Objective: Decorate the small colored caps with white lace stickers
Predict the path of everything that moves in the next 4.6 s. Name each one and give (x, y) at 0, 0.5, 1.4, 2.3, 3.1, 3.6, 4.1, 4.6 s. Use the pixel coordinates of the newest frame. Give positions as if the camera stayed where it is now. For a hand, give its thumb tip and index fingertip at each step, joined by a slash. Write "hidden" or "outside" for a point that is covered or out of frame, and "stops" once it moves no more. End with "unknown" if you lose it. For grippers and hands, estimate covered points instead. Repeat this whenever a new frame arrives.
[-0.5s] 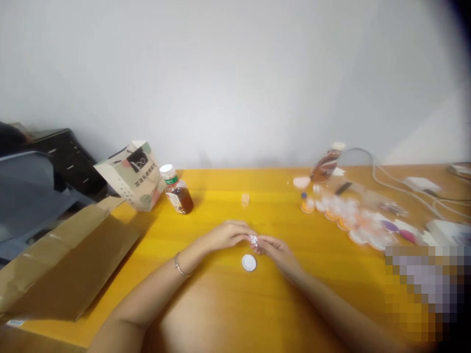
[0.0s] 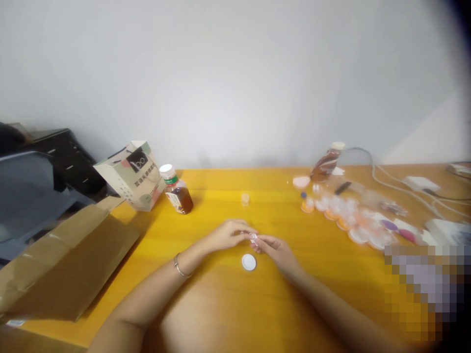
small pink and white patterned cap: (255, 244) (254, 244) (256, 243) (254, 245) (254, 246) (258, 242) (258, 236) (256, 235)
left hand: (253, 236)/(259, 234) (253, 236)/(256, 235) (254, 240)/(259, 232) (251, 239)/(255, 238) (253, 239)/(254, 239) (249, 233)/(255, 227) (245, 234)/(248, 235) (253, 234)/(257, 230)
right hand: (257, 239)/(251, 240) (256, 240)/(250, 242) (257, 240)/(250, 242) (255, 247)/(251, 244) (255, 243)/(253, 248) (259, 240)/(255, 235) (262, 235)/(260, 230) (257, 240)/(257, 231)

